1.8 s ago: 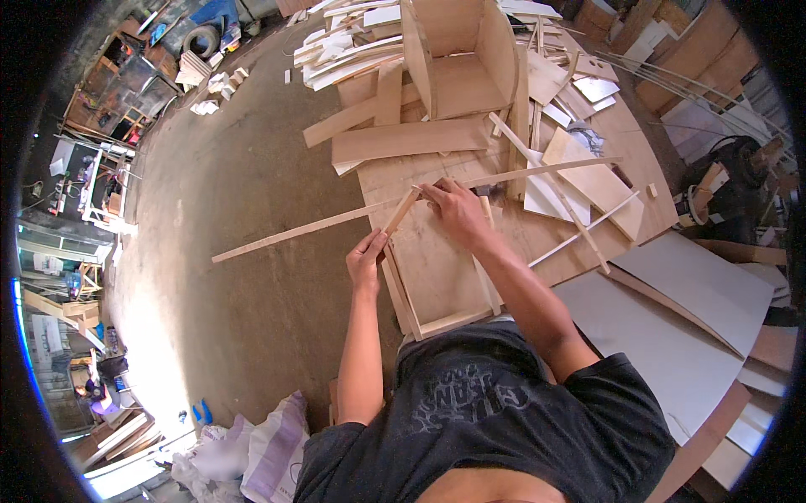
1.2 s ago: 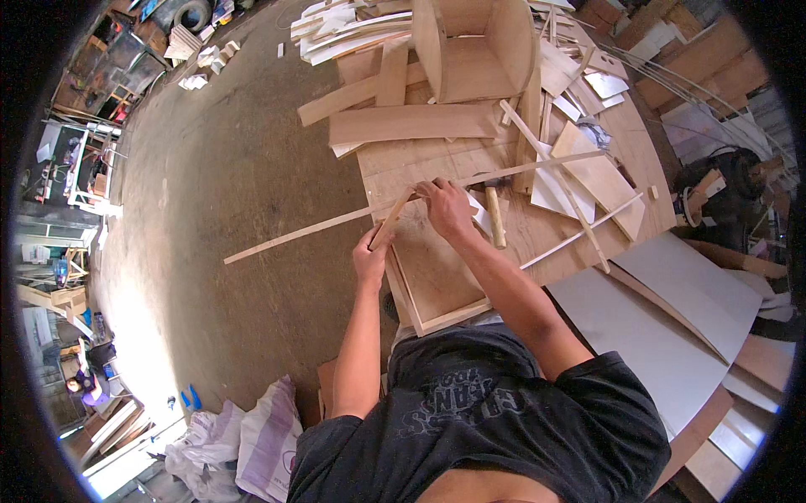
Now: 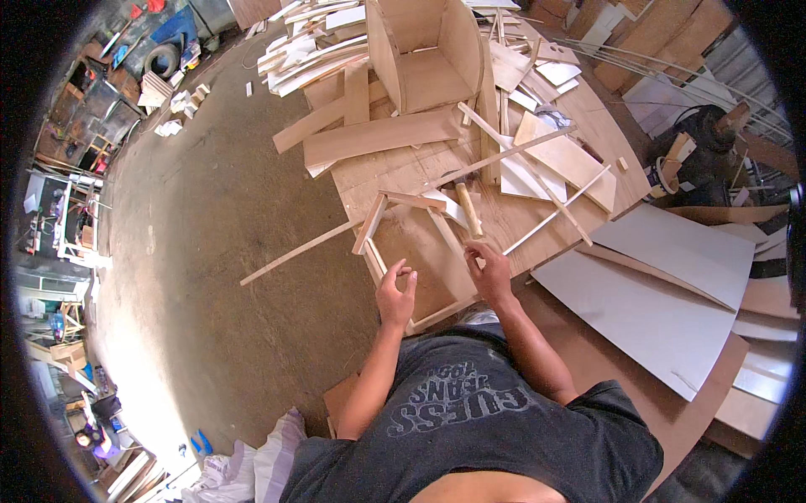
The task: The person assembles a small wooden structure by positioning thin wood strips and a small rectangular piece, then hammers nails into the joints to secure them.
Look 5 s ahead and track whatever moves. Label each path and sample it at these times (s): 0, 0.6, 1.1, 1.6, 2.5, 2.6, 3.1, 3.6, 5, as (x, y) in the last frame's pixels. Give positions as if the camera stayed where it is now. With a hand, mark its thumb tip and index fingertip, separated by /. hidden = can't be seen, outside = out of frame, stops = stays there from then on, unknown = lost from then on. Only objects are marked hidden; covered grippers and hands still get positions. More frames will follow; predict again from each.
house-shaped wooden frame with long strip attached: (413, 258) (413, 258) (413, 258) (415, 260) (377, 190) (377, 177) (368, 139) (394, 102) (397, 236)
left hand: (414, 274)/(404, 261) (463, 260)/(442, 250) (447, 267)/(430, 259) (390, 291)/(370, 297) (350, 244)/(327, 217) (345, 235)/(325, 209) (332, 216)/(298, 184) (362, 185)/(353, 169) (377, 272)/(379, 282)
right hand: (468, 256)/(467, 242) (470, 228)/(476, 214) (467, 221)/(473, 208) (456, 274)/(461, 250) (437, 219)/(438, 219) (437, 210)/(439, 210) (439, 177)/(437, 183) (465, 146)/(464, 138) (438, 244)/(442, 236)

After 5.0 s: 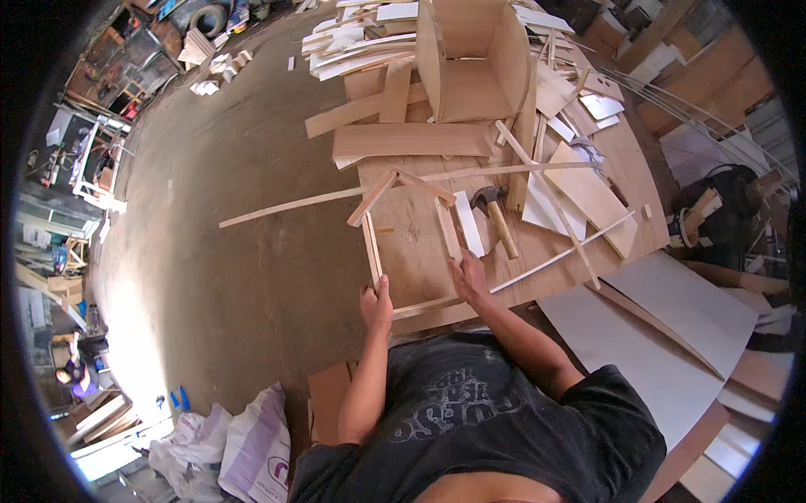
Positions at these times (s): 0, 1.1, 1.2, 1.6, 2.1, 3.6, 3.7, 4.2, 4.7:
claw hammer with wooden handle: (499, 223) (496, 217) (490, 216) (490, 224) (498, 238) (501, 243) (501, 243) (498, 237) (513, 238)
small white-faced rectangular wood piece: (469, 224) (469, 224) (469, 224) (469, 224) (469, 224) (523, 218) stops
left hand: (384, 276)/(384, 285) (441, 270)/(429, 253) (452, 270)/(442, 254) (459, 277)/(448, 261) (453, 275)/(448, 257) (471, 276)/(462, 263) (483, 274)/(475, 260) (496, 267)/(488, 254) (508, 257)/(502, 246)
right hand: (449, 260)/(455, 252) (498, 243)/(510, 225) (493, 241)/(502, 223) (496, 246)/(499, 231) (506, 264)/(511, 250) (518, 242)/(528, 218) (516, 244)/(524, 220) (509, 263)/(512, 250) (533, 256)/(534, 244)

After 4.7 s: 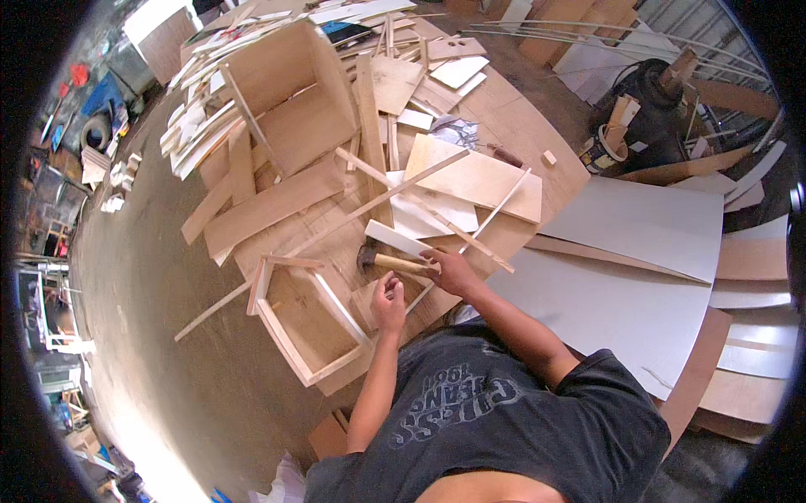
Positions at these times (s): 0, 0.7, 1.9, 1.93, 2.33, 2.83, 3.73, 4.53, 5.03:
house-shaped wooden frame with long strip attached: (302, 318) (302, 318) (302, 318) (302, 318) (302, 318) (306, 313) (283, 297) (285, 305) (272, 315)
left hand: (399, 283)/(391, 273) (474, 194)/(468, 189) (461, 224)/(457, 220) (458, 231)/(455, 228) (375, 317)/(366, 313) (299, 353)/(282, 358) (298, 339)/(270, 338) (302, 345)/(278, 345) (263, 355)/(247, 341)
right hand: (427, 269)/(423, 256) (491, 161)/(490, 154) (473, 202)/(465, 191) (473, 211)/(465, 201) (414, 271)/(407, 256) (344, 321)/(340, 286) (333, 290)/(324, 263) (307, 275)/(309, 229) (308, 282)/(300, 248)

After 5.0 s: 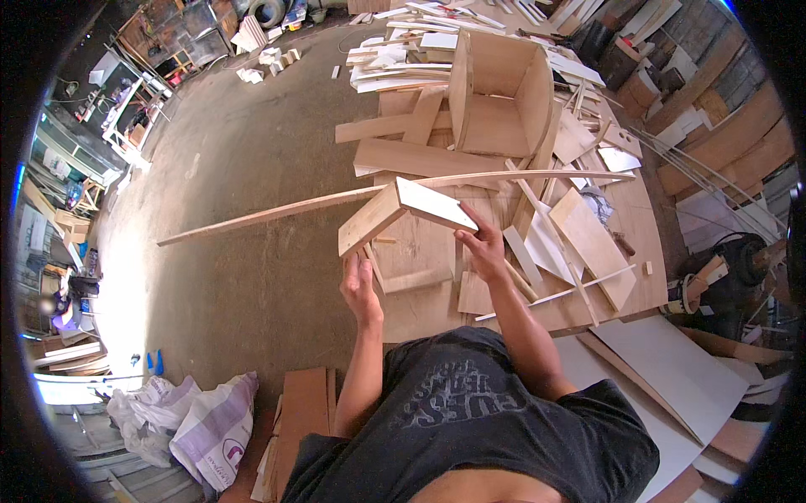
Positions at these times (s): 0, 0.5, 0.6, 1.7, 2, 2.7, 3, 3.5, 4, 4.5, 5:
house-shaped wooden frame with long strip attached: (407, 236) (412, 236) (415, 236) (409, 237) (409, 238) (407, 238) (408, 237) (411, 247) (409, 260) (409, 247) (414, 234)
left hand: (371, 263)/(359, 243) (339, 272)/(337, 271) (349, 268)/(336, 263) (405, 240)/(376, 203) (406, 240)/(377, 204) (412, 244)/(388, 206) (415, 246)/(390, 206) (422, 265)/(392, 220) (421, 278)/(396, 232) (424, 265)/(395, 225) (381, 266)/(346, 236)
right hand: (452, 234)/(460, 205) (462, 245)/(465, 217) (466, 246)/(468, 217) (432, 245)/(432, 193) (435, 249)/(430, 197) (438, 247)/(416, 208) (437, 249)/(420, 206) (442, 266)/(428, 220) (438, 278)/(419, 246) (438, 271)/(422, 226) (467, 251)/(491, 215)

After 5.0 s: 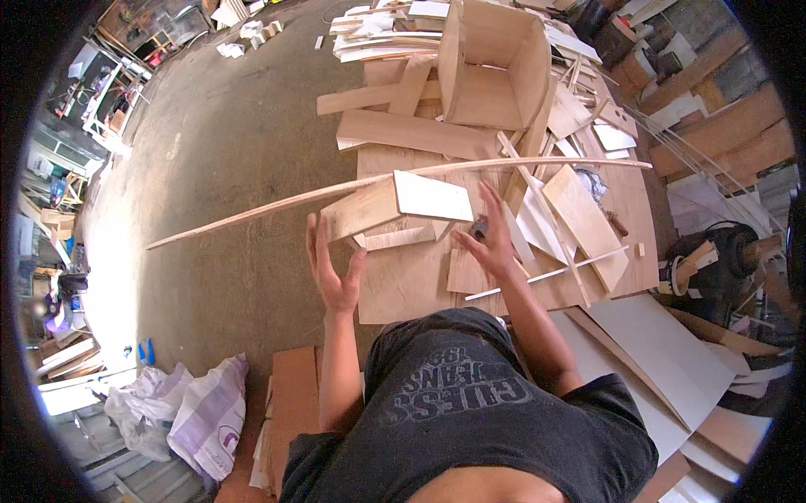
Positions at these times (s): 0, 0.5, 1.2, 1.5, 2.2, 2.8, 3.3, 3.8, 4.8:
house-shaped wooden frame with long strip attached: (398, 214) (403, 200) (410, 202) (409, 196) (397, 242) (403, 245) stops
left hand: (363, 249)/(324, 219) (348, 221)/(331, 198) (347, 223)/(339, 207) (355, 210)/(343, 196) (343, 217)/(338, 211) (387, 239)/(359, 224) (519, 271)/(514, 258) (567, 259)/(559, 251) (603, 258)/(598, 250)
right hand: (454, 231)/(481, 192) (448, 208)/(465, 174) (453, 212)/(478, 173) (455, 198)/(470, 171) (428, 204)/(438, 201) (452, 236)/(461, 225) (541, 262)/(545, 255) (590, 258)/(590, 250) (617, 243)/(618, 234)

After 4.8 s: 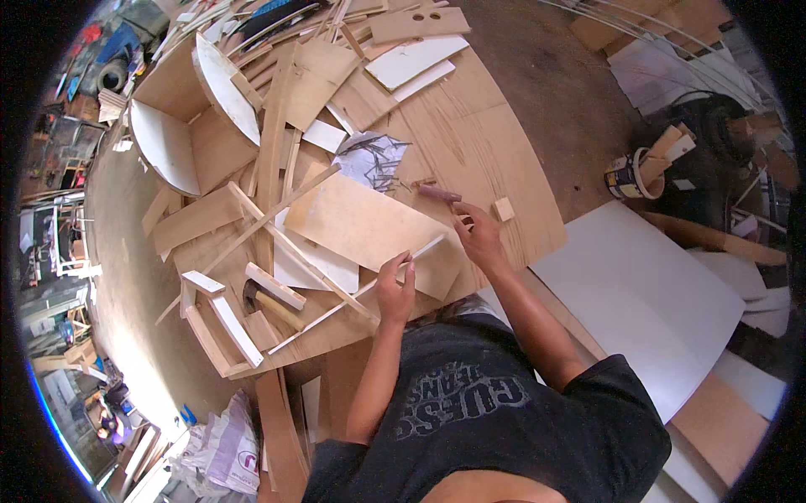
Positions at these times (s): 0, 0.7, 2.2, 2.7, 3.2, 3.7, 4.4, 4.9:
thin white-edged wood strip: (359, 294) (359, 294) (427, 228) (463, 189) (464, 163) (458, 159) (332, 213) (290, 228)
left hand: (411, 266)/(406, 254) (396, 267)/(389, 255) (378, 279)/(363, 260) (383, 253)/(382, 239) (395, 235)/(392, 222) (375, 263)/(364, 243) (324, 287)/(329, 277) (308, 313)/(317, 309)
right hand: (456, 220)/(457, 204) (438, 182)/(441, 179) (470, 205)/(465, 196) (505, 172)/(506, 164) (471, 173)/(477, 158) (439, 192)/(435, 191) (389, 250)/(390, 245) (342, 293)/(344, 285)

